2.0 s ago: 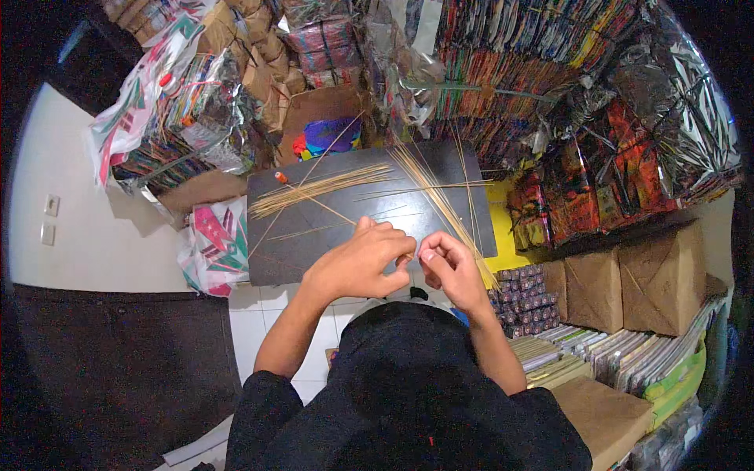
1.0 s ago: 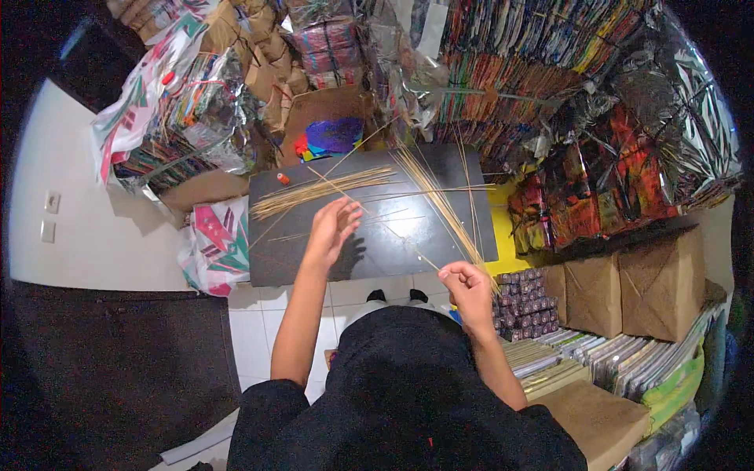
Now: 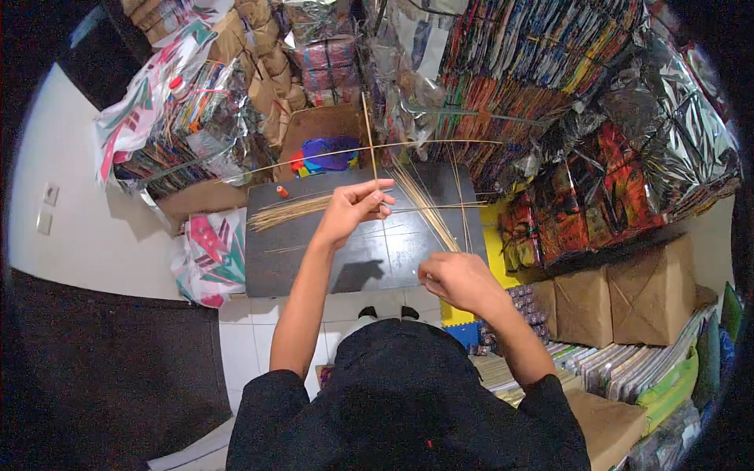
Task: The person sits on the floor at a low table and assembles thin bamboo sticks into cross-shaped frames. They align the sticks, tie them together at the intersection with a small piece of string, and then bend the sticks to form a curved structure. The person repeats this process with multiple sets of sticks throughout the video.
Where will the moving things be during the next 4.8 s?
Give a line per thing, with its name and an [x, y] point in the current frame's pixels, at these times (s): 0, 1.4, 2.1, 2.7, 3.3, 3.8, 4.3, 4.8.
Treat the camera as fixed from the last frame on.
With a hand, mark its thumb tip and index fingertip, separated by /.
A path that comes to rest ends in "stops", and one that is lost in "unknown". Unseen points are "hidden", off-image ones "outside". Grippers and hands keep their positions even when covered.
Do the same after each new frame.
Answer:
cross-shaped bamboo kite frame: [373, 159] [424, 174] [420, 175] [422, 173] [421, 174] [420, 176] [357, 201] [315, 218]
left hand: [382, 193]/[389, 183] [422, 219]/[433, 212] [421, 219]/[429, 212] [423, 220]/[434, 216] [421, 219]/[432, 212] [419, 222]/[430, 213] [371, 237]/[378, 228] [342, 250]/[344, 238]
right hand: [427, 282]/[433, 277] [433, 209]/[443, 200] [438, 203]/[442, 194] [433, 197]/[438, 191] [431, 202]/[434, 194] [431, 209]/[432, 198] [447, 218]/[447, 206] [456, 216]/[459, 206]

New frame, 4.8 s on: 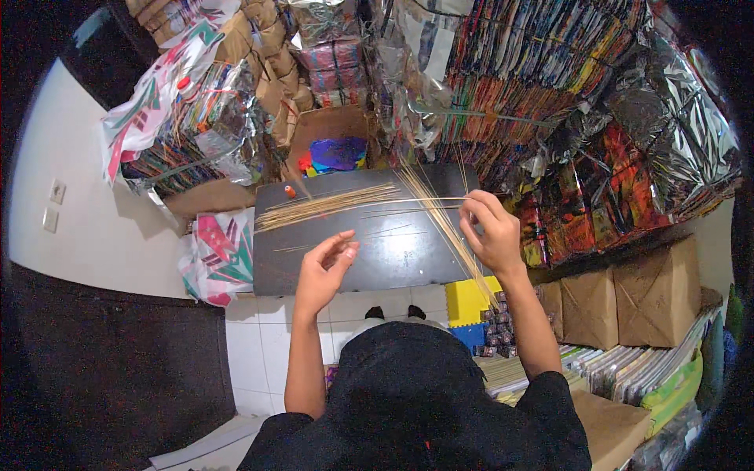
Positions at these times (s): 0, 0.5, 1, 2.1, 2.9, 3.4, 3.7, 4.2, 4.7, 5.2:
cross-shaped bamboo kite frame: [324, 217] [306, 226] [293, 258] [291, 251] [296, 247] [293, 260] [296, 266] [293, 269] [298, 282] [293, 279]
left hand: [351, 249]/[353, 236] [381, 235]/[384, 220] [390, 240]/[392, 229] [400, 251]/[397, 232] [403, 252]/[407, 248] [403, 256]/[402, 253] [402, 260]/[403, 257] [403, 266]/[406, 262] [400, 265]/[401, 260] [404, 274]/[405, 270]
right hand: [464, 216]/[467, 206] [427, 235]/[427, 224] [417, 251]/[417, 241] [417, 248]/[421, 236] [423, 254]/[424, 243] [421, 258]/[422, 249] [420, 261]/[420, 255] [420, 262]/[423, 257] [417, 268]/[418, 261] [422, 269]/[425, 260]

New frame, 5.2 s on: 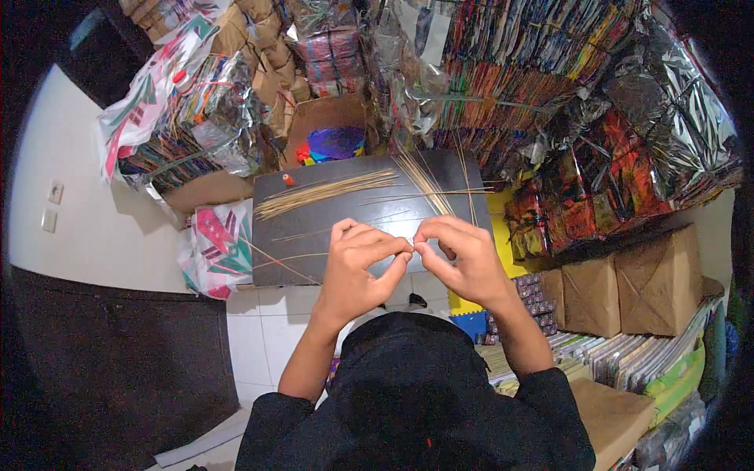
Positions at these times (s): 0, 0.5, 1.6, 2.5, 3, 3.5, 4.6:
cross-shaped bamboo kite frame: [290, 263] [307, 279] [306, 267] [316, 270] [317, 275] [330, 272] [314, 269]

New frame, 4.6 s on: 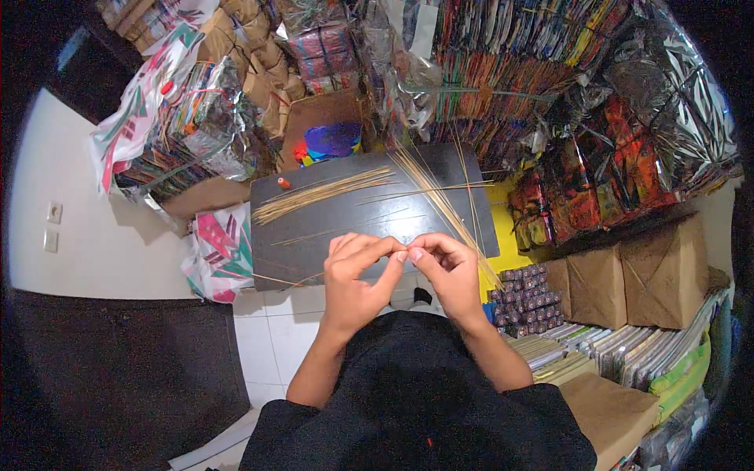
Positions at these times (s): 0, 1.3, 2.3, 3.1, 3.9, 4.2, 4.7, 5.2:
left hand: [399, 255]/[397, 250] [407, 273]/[409, 265] [394, 268]/[395, 260] [406, 277]/[405, 258] [407, 279]/[407, 262] [409, 282]/[411, 272] [407, 280]/[408, 275] [393, 271]/[393, 264]
right hand: [412, 252]/[410, 250] [418, 269]/[419, 274] [419, 281]/[418, 280] [416, 271]/[413, 269] [417, 271]/[413, 275] [417, 276]/[415, 280] stops

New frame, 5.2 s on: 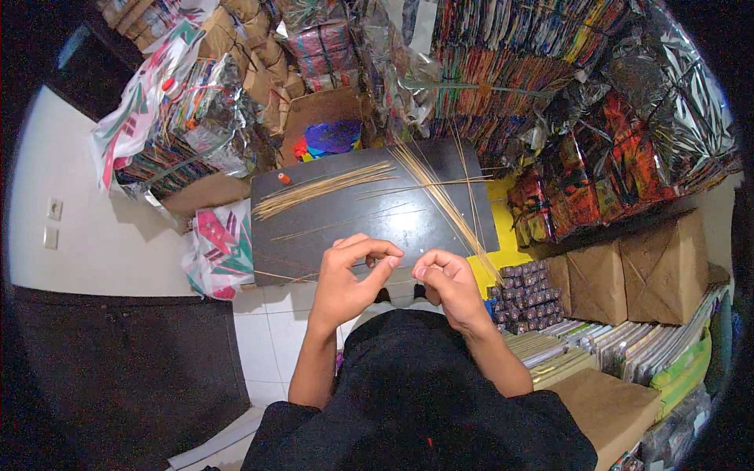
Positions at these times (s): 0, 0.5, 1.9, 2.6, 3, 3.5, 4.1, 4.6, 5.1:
cross-shaped bamboo kite frame: [306, 279] [307, 280] [336, 275] [343, 276] [330, 277] [324, 269] [315, 254] [314, 250] [323, 229]
left hand: [394, 261]/[393, 254] [378, 257]/[379, 249] [311, 212]/[311, 203] [343, 282]/[345, 276] [331, 288]/[334, 284] [319, 278]/[322, 275] [310, 259]/[312, 257] [308, 256]/[310, 253] [318, 239]/[319, 236]
right hand: [417, 268]/[415, 274] [449, 251]/[446, 250] [479, 245]/[474, 247] [495, 227]/[489, 227] [487, 226]/[481, 223] [488, 230]/[484, 224] [494, 224]/[490, 223] [502, 217]/[502, 215] [492, 213]/[491, 214]

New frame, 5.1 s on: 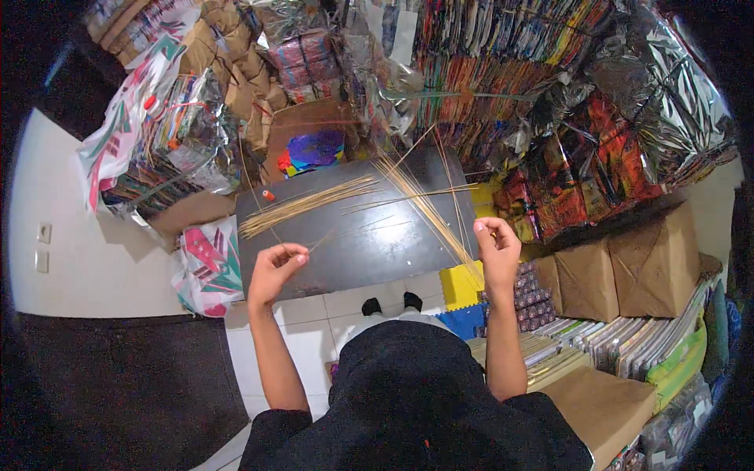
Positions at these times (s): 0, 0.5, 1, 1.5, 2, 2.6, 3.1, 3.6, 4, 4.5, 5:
cross-shaped bamboo kite frame: [309, 248] [346, 239] [354, 241] [370, 244] [370, 244] [369, 243] [354, 236] [268, 284] [308, 291] [314, 294] [272, 301]
left hand: [304, 259]/[306, 255] [348, 247]/[349, 241] [361, 248]/[363, 241] [380, 254]/[384, 246] [379, 254]/[386, 247] [381, 256]/[389, 247] [359, 249]/[365, 244] [260, 282]/[266, 283] [297, 290]/[304, 289] [308, 294]/[316, 294] [264, 299]/[269, 300]
right hand: [477, 225]/[476, 225] [443, 222]/[444, 220] [447, 222]/[448, 219] [402, 252]/[405, 243] [396, 254]/[397, 247] [399, 251]/[401, 243] [416, 243]/[419, 238] [544, 180]/[545, 178] [457, 182]/[454, 172] [432, 199]/[432, 190] [535, 165]/[538, 161]

